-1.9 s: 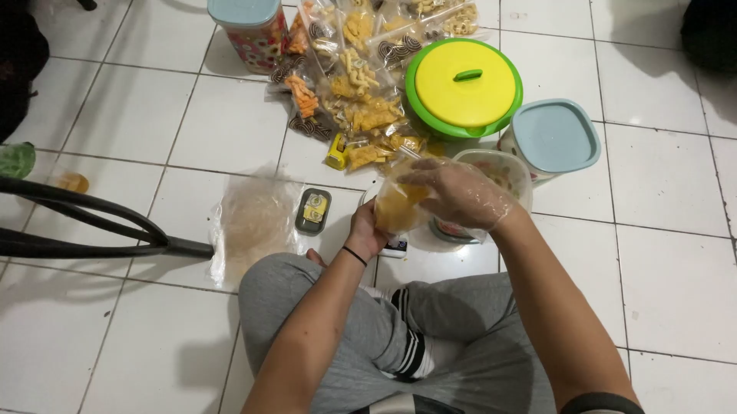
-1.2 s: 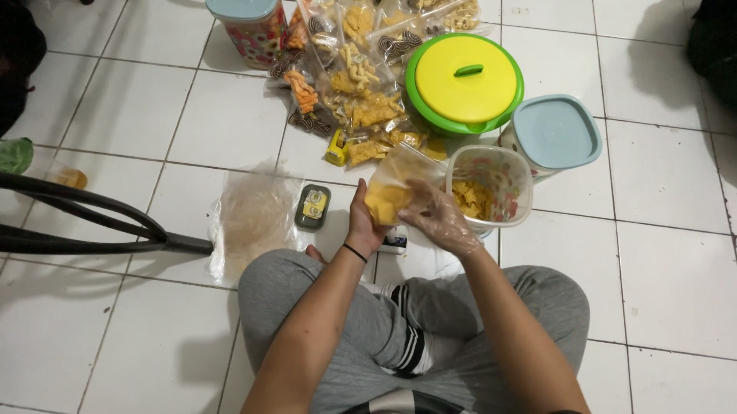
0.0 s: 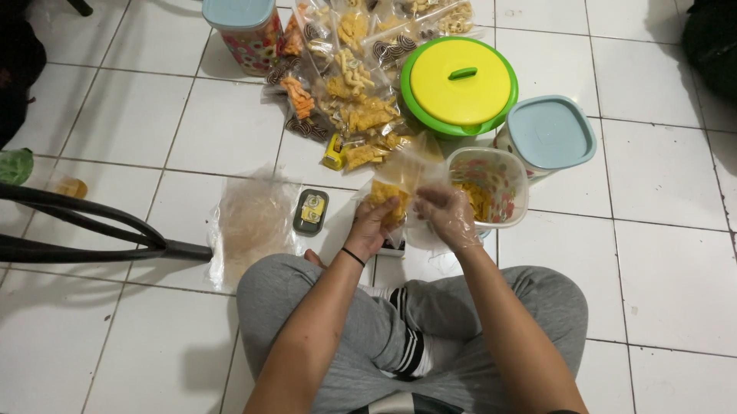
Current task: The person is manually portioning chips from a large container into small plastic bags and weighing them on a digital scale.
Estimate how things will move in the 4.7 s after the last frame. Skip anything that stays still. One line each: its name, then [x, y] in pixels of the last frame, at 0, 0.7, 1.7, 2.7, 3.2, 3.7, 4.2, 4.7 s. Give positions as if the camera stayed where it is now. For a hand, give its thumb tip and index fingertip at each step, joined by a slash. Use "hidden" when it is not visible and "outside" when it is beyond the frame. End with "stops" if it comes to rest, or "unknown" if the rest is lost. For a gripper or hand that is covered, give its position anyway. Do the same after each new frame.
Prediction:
clear zip bag of yellow chips: [403, 191] [406, 193] [396, 195] [392, 206] [394, 206] [393, 206] [395, 207] [393, 212]
small handful of yellow chips: hidden hidden hidden hidden hidden hidden [471, 177] [426, 191]
left hand: [397, 197]/[389, 194] [397, 202]/[394, 189] [356, 178]/[375, 191] [349, 188]/[378, 195] [350, 191]/[378, 197] stops
right hand: [419, 204]/[417, 190] [420, 198]/[426, 187] [471, 181]/[473, 184] [454, 213]/[459, 211] [450, 217]/[455, 220] [466, 214]/[466, 211] [458, 196]/[463, 184] [418, 213]/[417, 203]

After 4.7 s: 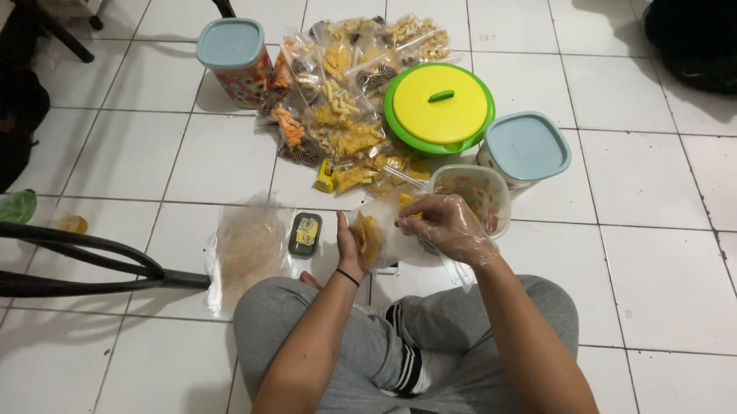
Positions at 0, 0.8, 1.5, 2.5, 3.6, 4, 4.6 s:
clear zip bag of yellow chips: [383, 228] [388, 231] [379, 219] [383, 200] [382, 207] stops
small handful of yellow chips: [408, 206] [422, 213] hidden hidden hidden hidden hidden
left hand: [338, 212]/[369, 213] [337, 214]/[366, 220] [326, 205]/[358, 213] [342, 194]/[344, 198] [360, 248]/[354, 242] [363, 244]/[359, 239] [359, 241]/[352, 244]
right hand: [401, 227]/[400, 217] [415, 232]/[411, 220] [408, 224]/[419, 220] [399, 197]/[400, 193] [394, 230]/[409, 204] [403, 265]/[402, 256] [406, 269]/[404, 262]

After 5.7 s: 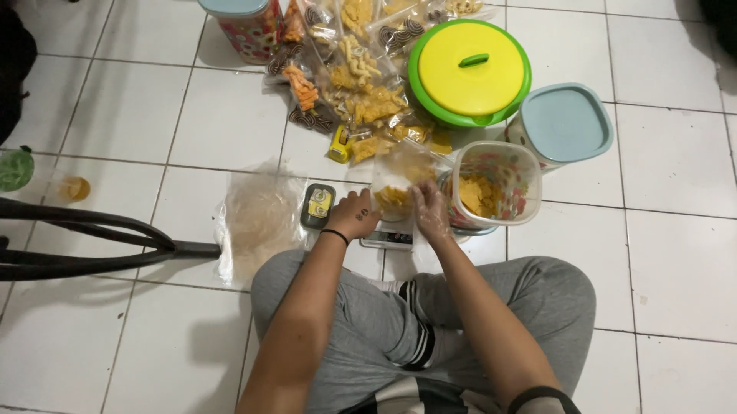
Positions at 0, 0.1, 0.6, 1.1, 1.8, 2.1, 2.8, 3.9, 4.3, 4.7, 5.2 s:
clear zip bag of yellow chips: [400, 184] [405, 185] [480, 201] [494, 197] [493, 194] [493, 190] [497, 190] [494, 198] [459, 195] [400, 181] [393, 179]
left hand: [377, 212]/[364, 195] [388, 209]/[366, 188] [450, 204]/[443, 191] [460, 198]/[455, 189] [466, 190]/[461, 191] [481, 195]/[471, 188] [476, 188]/[477, 187] [483, 188]/[471, 185] [418, 178]/[415, 170] [339, 180]/[344, 178] [358, 201]/[355, 201]
right hand: [415, 188]/[414, 191] [421, 194]/[419, 194] [499, 215]/[495, 201] [504, 221]/[504, 204] [503, 218]/[506, 204] [510, 215]/[509, 205] [521, 206]/[519, 207] [541, 197]/[530, 199] [485, 201]/[477, 202] [415, 178]/[410, 184] [416, 213]/[418, 203]

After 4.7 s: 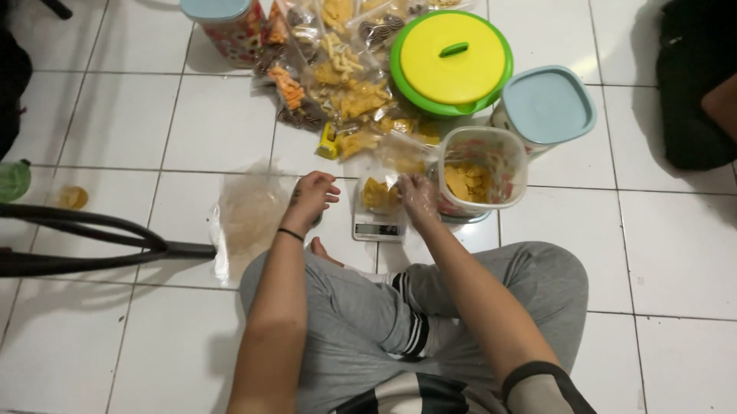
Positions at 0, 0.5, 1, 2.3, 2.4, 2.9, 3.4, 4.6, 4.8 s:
clear zip bag of yellow chips: [389, 178] [383, 177] [383, 177] [383, 177] [386, 174] [403, 172] [475, 177] [483, 178] [486, 177]
left hand: [329, 181]/[334, 179] [348, 200]/[346, 201] [349, 207]/[348, 206] [353, 208]/[352, 212] [354, 207]/[353, 210] [387, 187]/[378, 188] [449, 181]/[445, 179] [460, 189]/[455, 172] [465, 186]/[460, 181]
right hand: [403, 175]/[399, 181] [408, 210]/[410, 200] [415, 230]/[415, 222] [394, 182]/[415, 176] [394, 174]/[407, 176] [429, 178]/[428, 182] [491, 193]/[490, 177] [497, 197]/[499, 176] [495, 186]/[500, 179]

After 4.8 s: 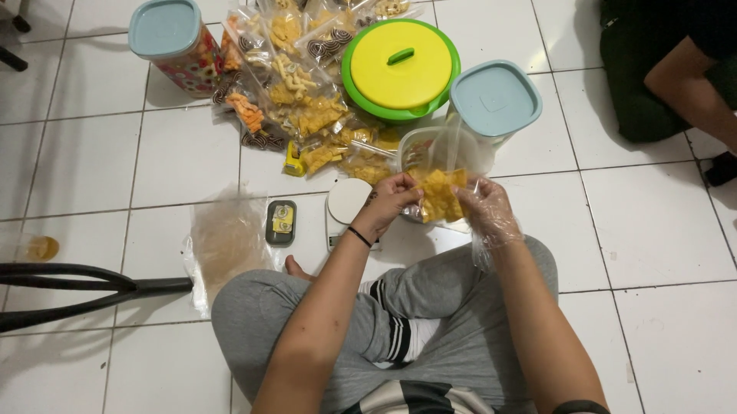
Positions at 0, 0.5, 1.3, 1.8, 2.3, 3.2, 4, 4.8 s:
clear zip bag of yellow chips: [442, 182] [443, 181] [439, 193] [437, 192] [432, 184] [337, 186] [348, 191] [347, 190]
left hand: [424, 193]/[419, 187] [423, 198]/[416, 185] [423, 190]/[425, 182] [413, 177]/[419, 178] [407, 177]/[404, 174] [329, 195]/[328, 191] [305, 193]/[306, 193] [316, 221]/[319, 225]
right hand: [452, 190]/[458, 181] [458, 189]/[457, 184] [455, 183]/[458, 188] [462, 187]/[464, 193] [449, 185]/[450, 178] [360, 183]/[356, 187] [363, 181]/[361, 186] [394, 245]/[392, 237]

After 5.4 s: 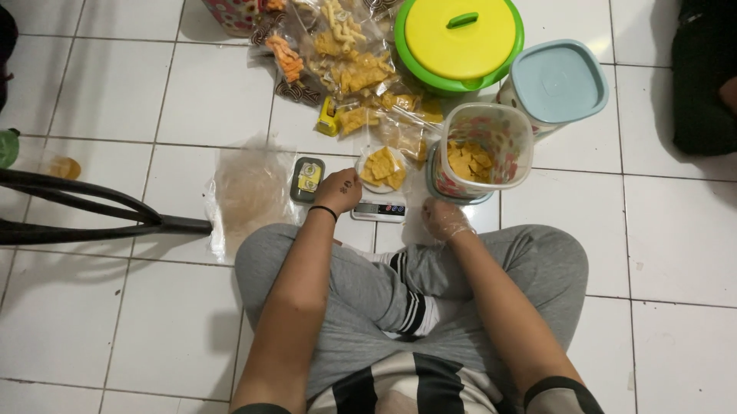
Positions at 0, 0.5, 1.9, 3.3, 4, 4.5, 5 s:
clear zip bag of yellow chips: [390, 156] [393, 159] [493, 158] [389, 163] stops
left hand: [354, 182]/[354, 186] [361, 181]/[358, 184] [462, 148]/[454, 149] [345, 161]/[345, 162] [366, 200]/[360, 195] [370, 199]/[363, 194] [369, 182]/[361, 188]
right hand: [428, 213]/[427, 211] [401, 159]/[419, 159] [505, 164]/[502, 165] [404, 175]/[419, 156] [418, 237]/[418, 227] [398, 190]/[413, 170] [396, 159]/[397, 161]

